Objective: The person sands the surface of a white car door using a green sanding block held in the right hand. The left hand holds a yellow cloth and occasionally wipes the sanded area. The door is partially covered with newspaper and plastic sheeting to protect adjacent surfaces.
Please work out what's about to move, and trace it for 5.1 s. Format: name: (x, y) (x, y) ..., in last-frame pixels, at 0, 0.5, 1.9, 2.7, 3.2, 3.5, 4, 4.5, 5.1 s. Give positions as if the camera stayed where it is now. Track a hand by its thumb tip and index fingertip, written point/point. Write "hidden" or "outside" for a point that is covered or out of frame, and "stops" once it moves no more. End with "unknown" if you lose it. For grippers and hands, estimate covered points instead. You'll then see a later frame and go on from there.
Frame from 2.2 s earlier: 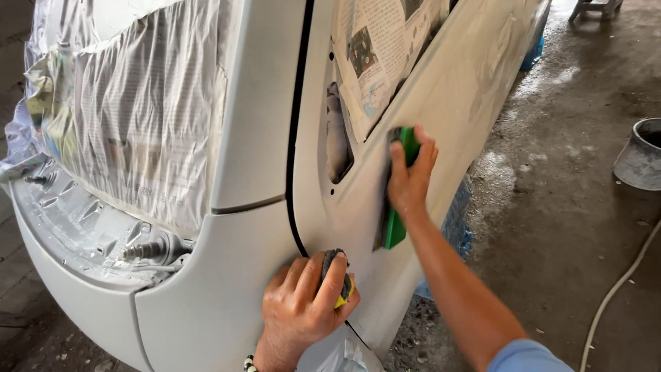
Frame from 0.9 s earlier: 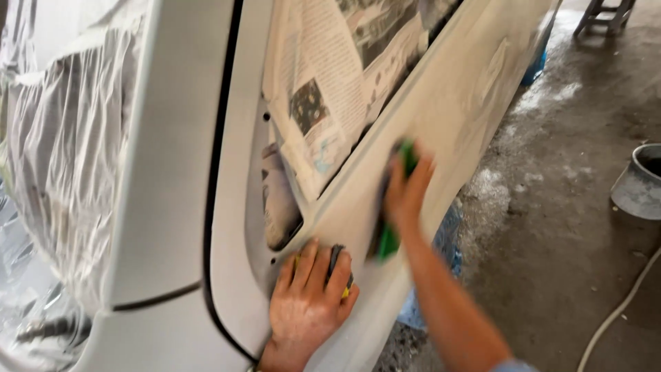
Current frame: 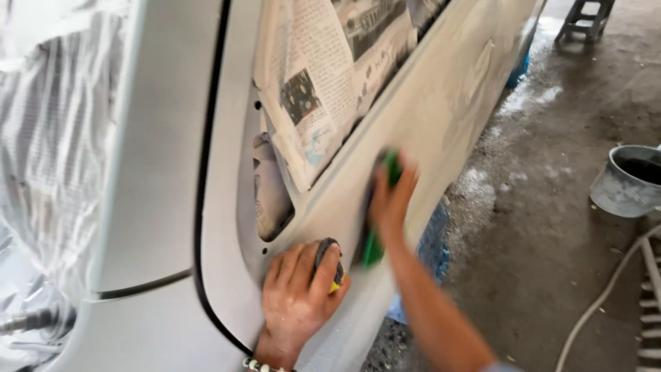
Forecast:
green sanding block with sandpaper: (379, 209) (339, 294) (310, 324) (275, 283) (271, 213) (257, 245) (273, 223) (292, 317) (296, 305)
yellow and grey cloth: (328, 267) (289, 301) outside outside outside outside outside outside outside
left hand: (343, 270)/(335, 244) (301, 305)/(304, 288) (265, 368)/(246, 347) (250, 370)/(227, 354) outside/(228, 363) outside/(223, 364) outside/(227, 370) outside/(225, 371) outside/(231, 364)
right hand: (381, 172)/(397, 162) (340, 262)/(357, 243) (291, 338)/(311, 313) (262, 287)/(280, 255) (247, 219)/(262, 177) (241, 258)/(246, 222) (244, 243)/(231, 208) (252, 331)/(233, 314) (276, 321)/(284, 291)

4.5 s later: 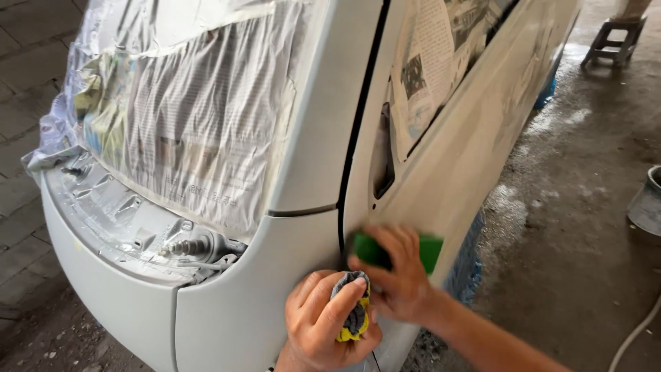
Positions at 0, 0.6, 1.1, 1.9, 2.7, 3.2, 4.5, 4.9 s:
green sanding block with sandpaper: (397, 251) (385, 253) (384, 237) (430, 211) (444, 193) (436, 181) (500, 101) (501, 95)
yellow and grey cloth: (351, 307) (352, 305) (361, 291) (373, 282) (369, 282) (415, 216) (451, 155) (463, 129)
left hand: (368, 303)/(359, 278) (371, 300)/(360, 276) (378, 294)/(368, 265) (377, 280)/(376, 257) (373, 276)/(370, 259) (427, 224)/(423, 207) (464, 157)/(456, 145) (477, 133)/(471, 120)
right hand: (355, 266)/(351, 243) (364, 269)/(378, 237) (370, 264)/(386, 233) (422, 190)/(439, 172) (426, 181)/(457, 155) (419, 184)/(450, 154) (494, 92)/(513, 79) (492, 89)/(511, 76)

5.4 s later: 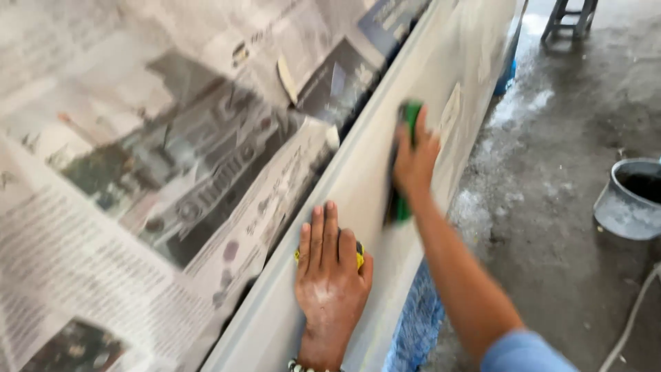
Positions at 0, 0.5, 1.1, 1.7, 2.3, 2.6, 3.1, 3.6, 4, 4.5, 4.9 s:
green sanding block with sandpaper: (404, 163) (378, 193) (395, 170) (392, 197) (332, 328) (346, 302) (333, 349) (349, 297) (358, 287) (342, 316) outside
yellow and grey cloth: (339, 251) (358, 221) (359, 208) (344, 282) outside outside outside outside outside outside outside
left hand: (361, 251)/(348, 237) (375, 217)/(364, 203) (376, 208)/(371, 195) (356, 294)/(356, 277) outside outside outside outside outside outside outside
right hand: (399, 140)/(422, 118) (375, 170)/(394, 140) (387, 155)/(405, 126) (382, 180)/(405, 155) (320, 317)/(343, 279) (334, 290)/(362, 257) (332, 312)/(356, 275) (339, 285)/(364, 249) (351, 266)/(374, 229) (332, 309)/(352, 271) outside

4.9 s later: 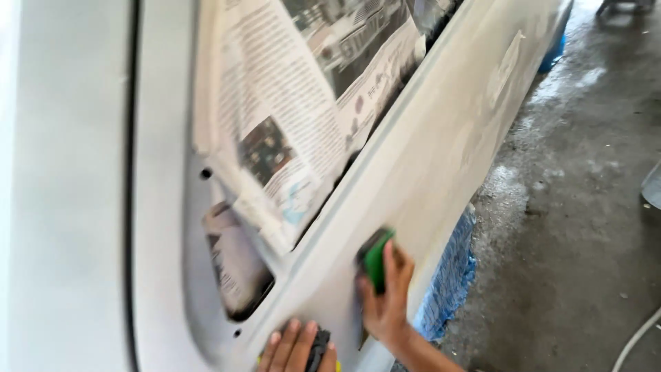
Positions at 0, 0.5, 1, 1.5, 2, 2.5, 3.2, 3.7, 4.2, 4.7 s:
green sanding block with sandpaper: (375, 277) (352, 308) (366, 309) (337, 321) (307, 364) (295, 345) (302, 350) (307, 371) (313, 350) (331, 363)
yellow and grey cloth: (314, 351) (298, 364) (309, 370) outside outside outside outside outside outside outside
left hand: (325, 343)/(330, 336) outside/(308, 351) outside/(317, 359) outside outside outside outside outside outside outside
right hand: (377, 246)/(400, 219) (343, 295)/(369, 267) (343, 364)/(379, 325) outside/(332, 345) outside/(310, 344) (276, 361)/(309, 328) (284, 365)/(315, 331) outside/(295, 359) (323, 323)/(336, 298) (336, 322)/(355, 304)

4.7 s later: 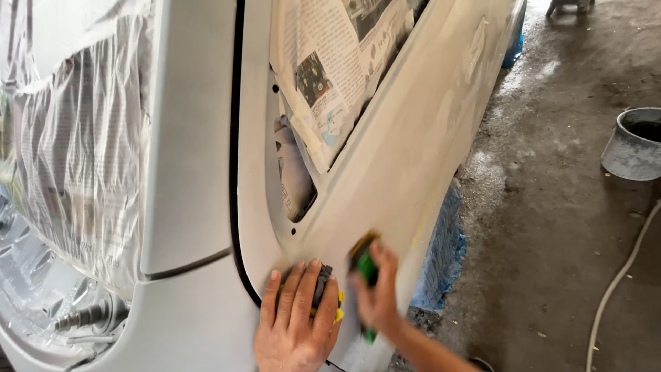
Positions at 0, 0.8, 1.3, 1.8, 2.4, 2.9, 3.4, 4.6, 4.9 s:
green sanding block with sandpaper: (366, 281) (364, 275) (345, 308) (326, 324) (336, 332) (371, 284) (345, 343) (347, 329) (355, 330)
yellow and grey cloth: (324, 292) (333, 267) (297, 296) (298, 299) hidden hidden hidden hidden hidden
left hand: (331, 293)/(331, 276) (337, 269)/(338, 255) (306, 314)/(312, 289) (299, 310)/(300, 291) (311, 300)/(317, 281) (320, 291)/(325, 276) (303, 308)/(325, 264) (317, 305)/(330, 276) (313, 308)/(327, 276)
right hand: (366, 250)/(381, 231) (360, 265)/(375, 242) (318, 312)/(336, 285) (306, 333)/(322, 308) (329, 317)/(347, 291) (370, 255)/(387, 235) (347, 305)/(364, 288) (349, 301)/(371, 279) (357, 298)/(376, 278)

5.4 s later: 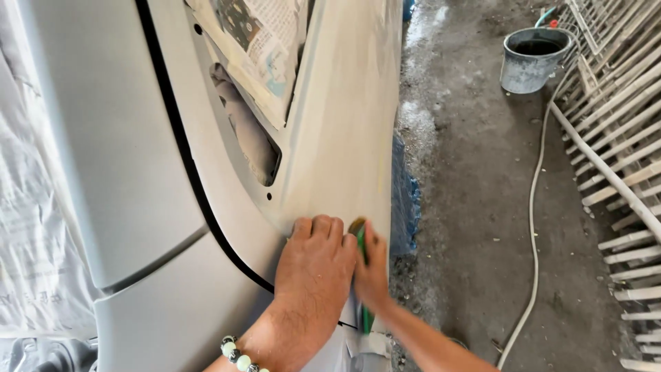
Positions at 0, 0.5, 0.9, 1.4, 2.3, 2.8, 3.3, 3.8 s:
green sanding block with sandpaper: (362, 275) (379, 208) (378, 177) (360, 211) (371, 313) (368, 299) (366, 285) (362, 257)
left hand: (327, 278)/(335, 238) (353, 262)/(349, 236) (358, 257)/(345, 234) (344, 251)/(335, 213) (353, 244)/(347, 207) (348, 263)/(343, 236) (343, 267)/(336, 252) (333, 240)/(326, 229)
right hand: (353, 250)/(366, 221) (370, 189)/(384, 167) (369, 158)/(382, 131) (351, 200)/(360, 170) (354, 315)/(357, 287) (337, 295)/(337, 270) (349, 305)/(355, 275) (361, 250)/(371, 216)

